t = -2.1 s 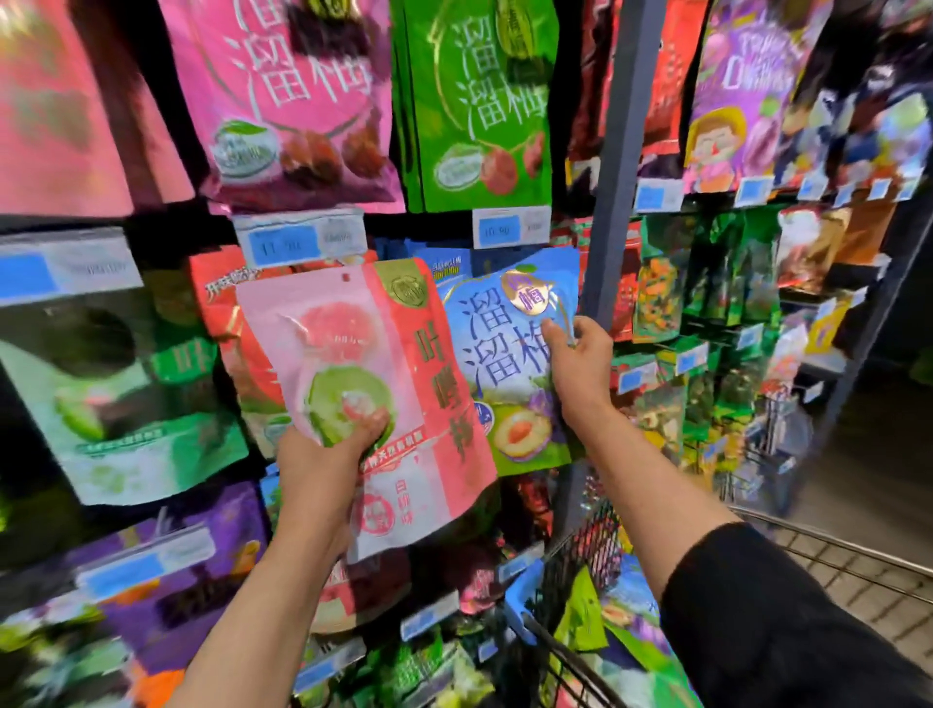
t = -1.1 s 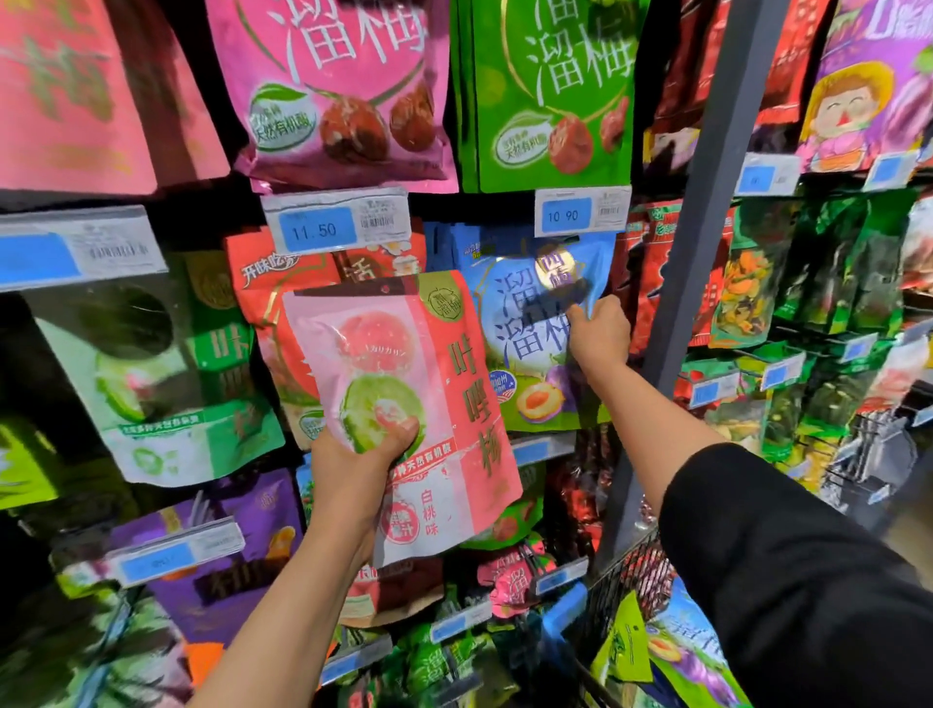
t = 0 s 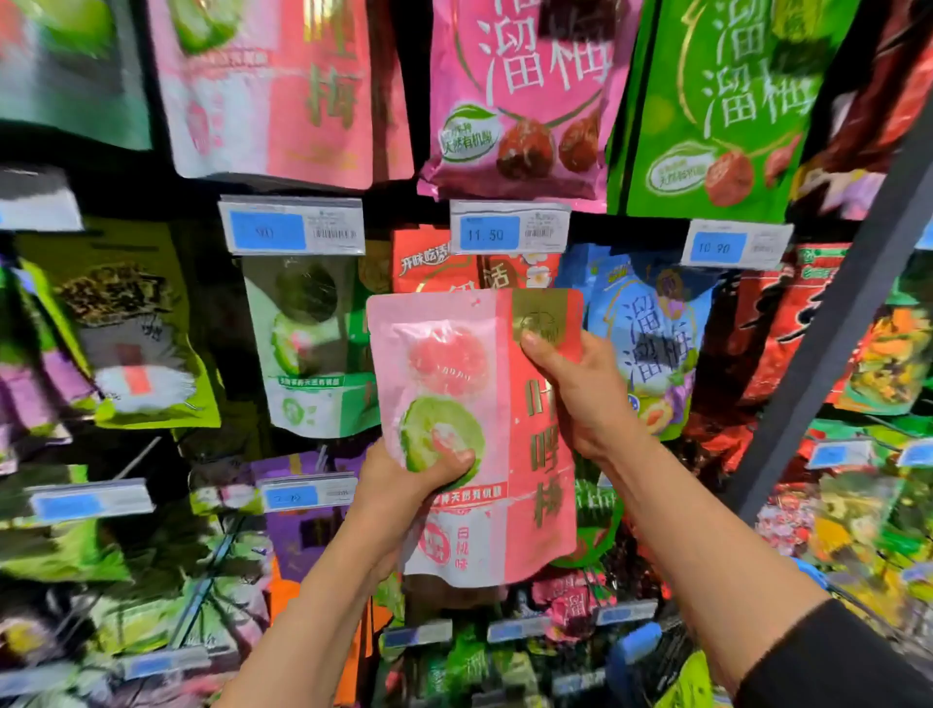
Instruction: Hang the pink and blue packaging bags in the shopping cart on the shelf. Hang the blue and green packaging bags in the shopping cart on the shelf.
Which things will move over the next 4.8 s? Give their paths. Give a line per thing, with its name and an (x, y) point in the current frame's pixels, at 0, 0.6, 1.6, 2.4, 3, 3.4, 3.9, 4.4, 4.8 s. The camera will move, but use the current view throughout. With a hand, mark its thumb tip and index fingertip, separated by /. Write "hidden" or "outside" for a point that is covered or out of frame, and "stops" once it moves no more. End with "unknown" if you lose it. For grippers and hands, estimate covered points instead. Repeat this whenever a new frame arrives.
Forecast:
pink plum snack bag: (478, 431) (442, 70) (245, 5) (280, 37) (252, 35) stops
left hand: (474, 465)/(451, 426) outside outside outside (496, 121)/(478, 17) (823, 606)/(819, 557) outside outside outside
right hand: (521, 341)/(516, 333) outside outside (278, 45)/outside (501, 132)/(563, 74) (932, 581)/outside outside outside outside

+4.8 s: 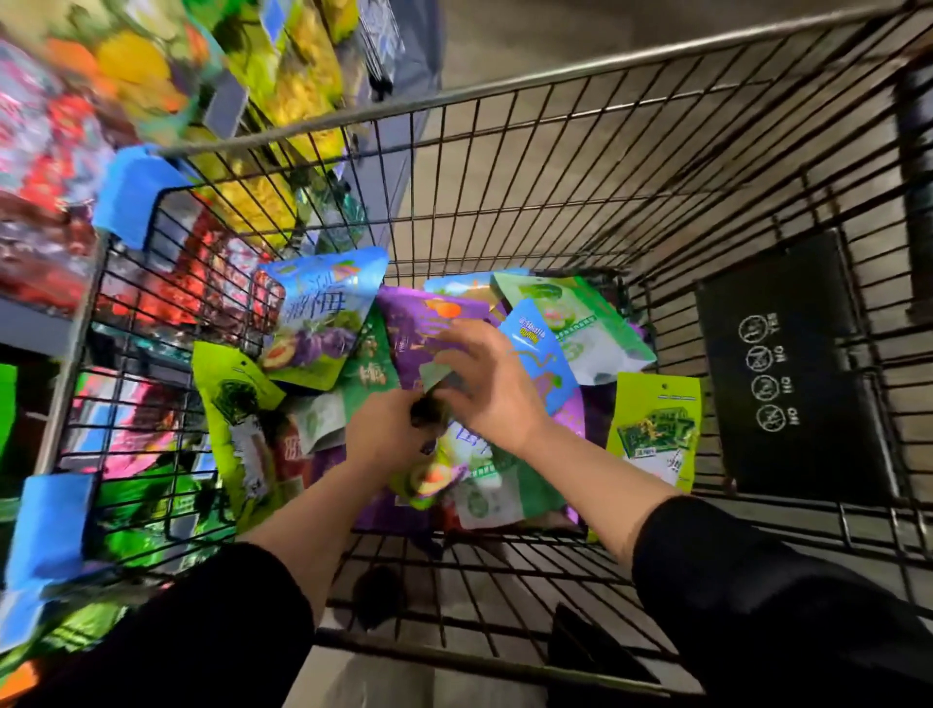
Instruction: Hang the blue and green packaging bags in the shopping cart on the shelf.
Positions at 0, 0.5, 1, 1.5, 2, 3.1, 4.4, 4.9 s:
blue plum snack bag: (488, 401) (410, 368) (408, 374) (371, 341) outside hidden hidden hidden
green and white plum bag: (580, 324) (569, 327) (543, 334) (494, 305) (159, 369) hidden hidden hidden
left hand: (442, 424)/(424, 419) (403, 398)/(387, 401) (404, 395)/(383, 409) (363, 369)/(351, 366) outside unknown
right hand: (439, 382)/(441, 359) (565, 346)/(601, 330) (527, 357)/(580, 334) (501, 301)/(502, 304) (244, 286)/(241, 230) unknown

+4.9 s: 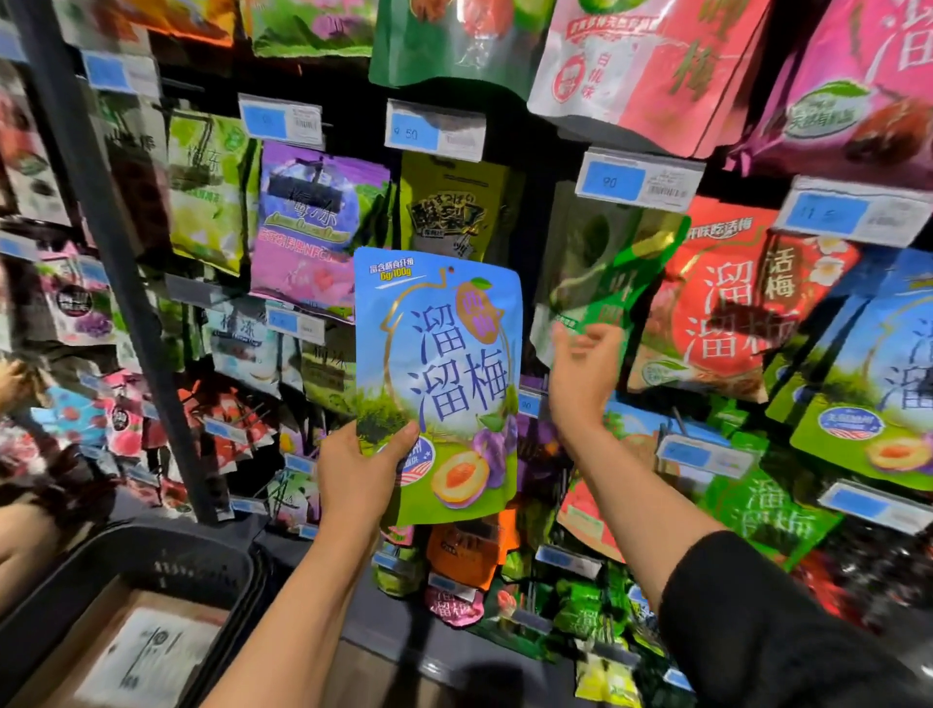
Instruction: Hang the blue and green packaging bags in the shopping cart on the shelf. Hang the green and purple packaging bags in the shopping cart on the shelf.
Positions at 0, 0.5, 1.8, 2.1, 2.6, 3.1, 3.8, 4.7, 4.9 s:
blue plum snack bag: (437, 387) (637, 418) outside outside outside outside outside stops
left hand: (424, 415)/(401, 418) (593, 461)/(594, 455) outside outside outside (916, 350)/outside (929, 536)/outside outside outside
right hand: (553, 328)/(579, 336) (703, 408)/(700, 395) outside outside outside outside outside outside outside

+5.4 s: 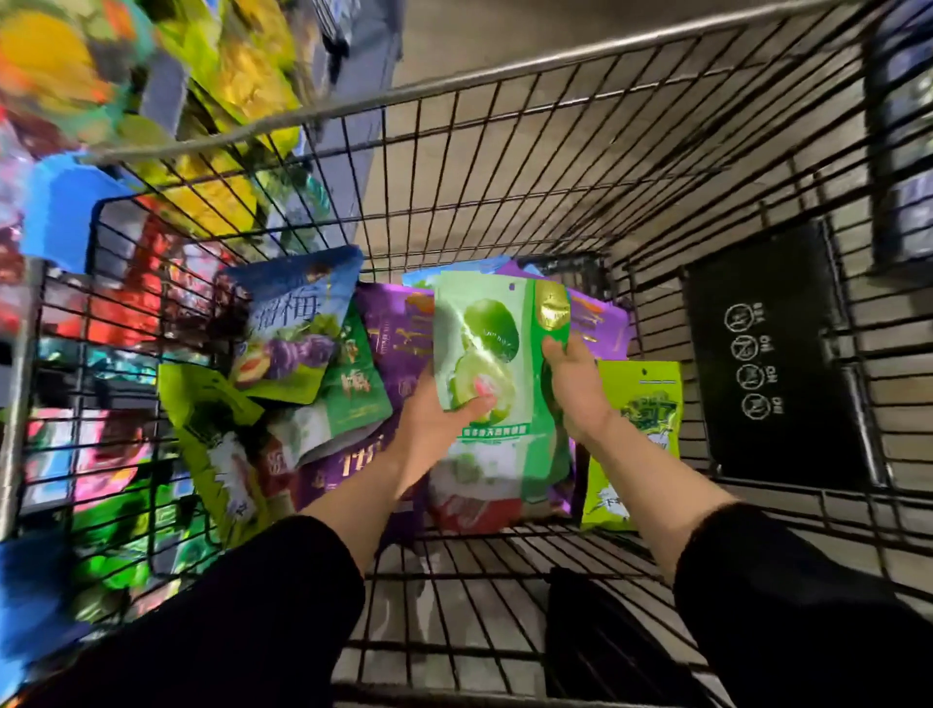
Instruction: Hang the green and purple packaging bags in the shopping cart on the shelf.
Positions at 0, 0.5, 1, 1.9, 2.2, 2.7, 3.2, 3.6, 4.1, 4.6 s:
green and white plum bag: (499, 382) (420, 360) (410, 371) (362, 353) (262, 369) hidden hidden outside outside outside
purple plum snack bag: (595, 324) (550, 312) (534, 314) (469, 360) (399, 358) hidden hidden hidden hidden hidden
left hand: (490, 405)/(462, 369) (438, 362)/(415, 365) (417, 373)/(399, 378) (385, 369)/(372, 362) (286, 385)/(275, 393) unknown
right hand: (542, 342)/(528, 340) (544, 321)/(553, 323) (533, 339)/(578, 285) (475, 300)/(475, 310) (438, 285)/(433, 292) unknown

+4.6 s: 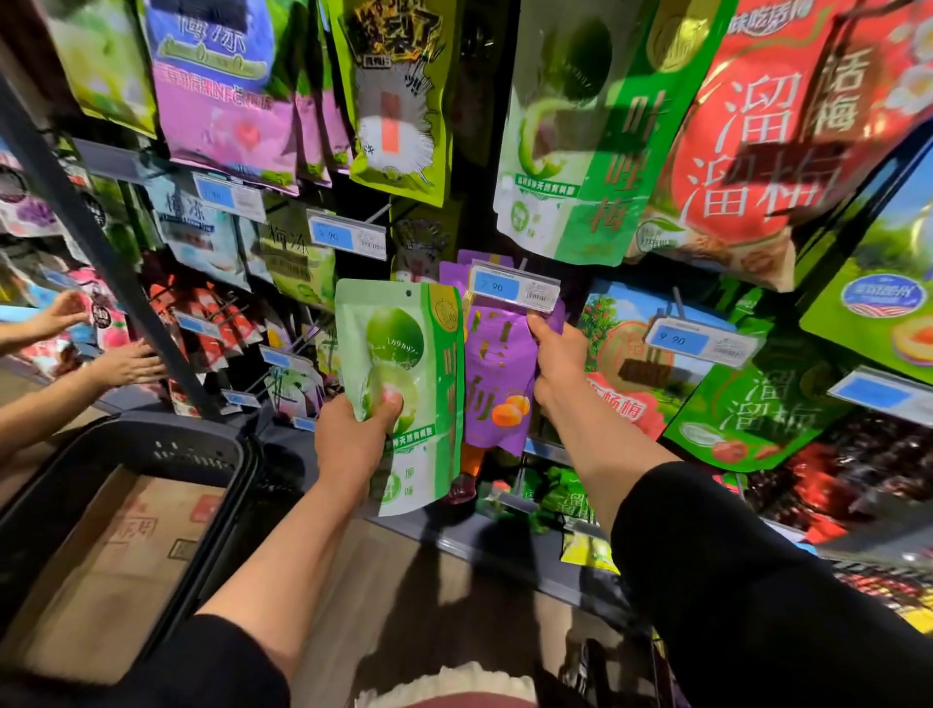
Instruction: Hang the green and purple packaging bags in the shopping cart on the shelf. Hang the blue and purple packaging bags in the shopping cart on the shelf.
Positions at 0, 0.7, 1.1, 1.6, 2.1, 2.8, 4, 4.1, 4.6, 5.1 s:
green and white plum bag: (401, 391) (414, 403) (427, 409) (530, 354) (562, 170) (585, 142) (578, 123) stops
purple plum snack bag: (503, 365) (485, 332) (472, 288) stops
left hand: (404, 392)/(390, 398) (405, 403)/(396, 409) (412, 415)/(411, 410) (515, 351)/(503, 348) (531, 56)/outside (516, 69)/outside (565, 208)/(578, 95) (611, 297)/(625, 211) outside outside
right hand: (522, 322)/(524, 314) (544, 308)/(541, 310) (521, 336)/(507, 363) (620, 252)/(611, 244) (647, 59)/(651, 53) (681, 35)/(679, 29) (657, 181)/(693, 199) (696, 267)/(730, 289) outside outside

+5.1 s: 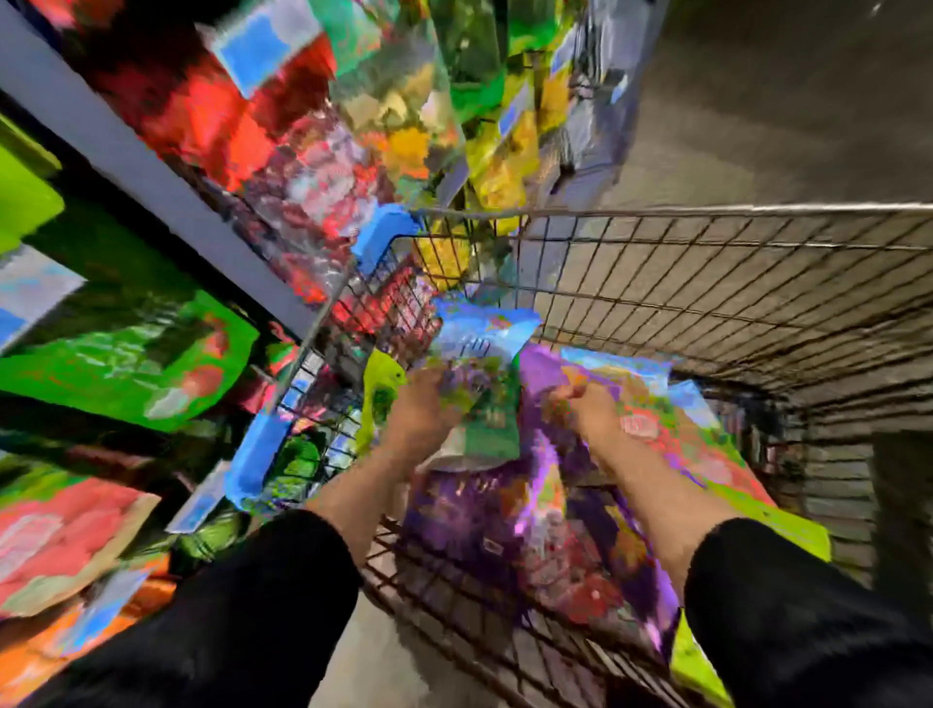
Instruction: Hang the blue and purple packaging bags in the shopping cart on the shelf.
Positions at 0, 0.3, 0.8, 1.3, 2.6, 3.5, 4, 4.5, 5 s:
blue plum snack bag: (474, 350) (475, 350) (486, 363) (510, 434) (478, 417) outside outside outside outside
purple plum snack bag: (554, 401) (554, 401) (554, 401) (554, 401) (618, 392) outside outside outside outside
green and white plum bag: (484, 428) (484, 428) (484, 428) (450, 357) hidden hidden hidden hidden hidden
left hand: (467, 406)/(446, 386) (463, 405)/(456, 371) (449, 400)/(439, 371) (510, 419)/(473, 421) (482, 398)/(452, 394) outside outside outside outside
right hand: (550, 401)/(552, 403) (482, 361)/(490, 379) (512, 386)/(516, 358) (562, 457)/(546, 421) (646, 385)/(661, 361) outside outside outside outside

